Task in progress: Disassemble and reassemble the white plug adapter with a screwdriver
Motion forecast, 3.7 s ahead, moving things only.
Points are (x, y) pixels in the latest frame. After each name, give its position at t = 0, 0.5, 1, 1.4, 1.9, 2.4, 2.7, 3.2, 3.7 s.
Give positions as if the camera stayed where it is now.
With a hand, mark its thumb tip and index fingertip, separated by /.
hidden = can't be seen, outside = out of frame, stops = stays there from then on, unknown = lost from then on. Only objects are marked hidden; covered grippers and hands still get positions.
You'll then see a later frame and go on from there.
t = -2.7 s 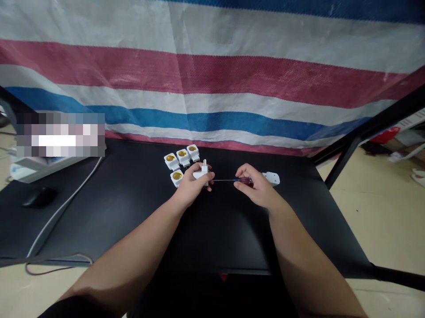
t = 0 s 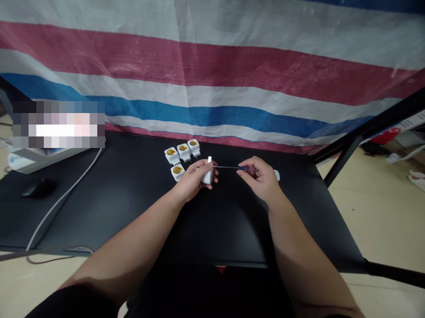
white plug adapter: (208, 172) (208, 175) (209, 175) (208, 176) (208, 175) (206, 176) (205, 174) (205, 175) (198, 166)
left hand: (215, 162)/(216, 165) (221, 172)/(218, 168) (222, 174)/(218, 171) (222, 174)/(216, 172) (222, 178)/(215, 174) (221, 176)/(214, 173) (220, 175)/(213, 172) (220, 176)/(213, 175) (195, 146)/(206, 154)
right hand: (238, 171)/(238, 167) (239, 171)/(244, 173) (240, 167)/(246, 176) (239, 169)/(244, 177) (240, 166)/(242, 180) (237, 173)/(240, 174) (236, 170)/(240, 180) (236, 171)/(242, 179) (243, 165)/(247, 169)

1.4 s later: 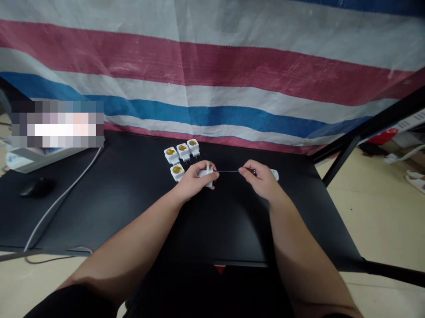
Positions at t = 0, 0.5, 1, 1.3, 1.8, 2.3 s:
white plug adapter: (207, 176) (207, 175) (205, 175) (205, 173) (205, 175) (197, 165)
left hand: (222, 174)/(216, 171) (222, 177)/(214, 174) (221, 176)/(214, 172) (220, 175)/(213, 172) (220, 175)/(213, 175) (195, 146)/(205, 153)

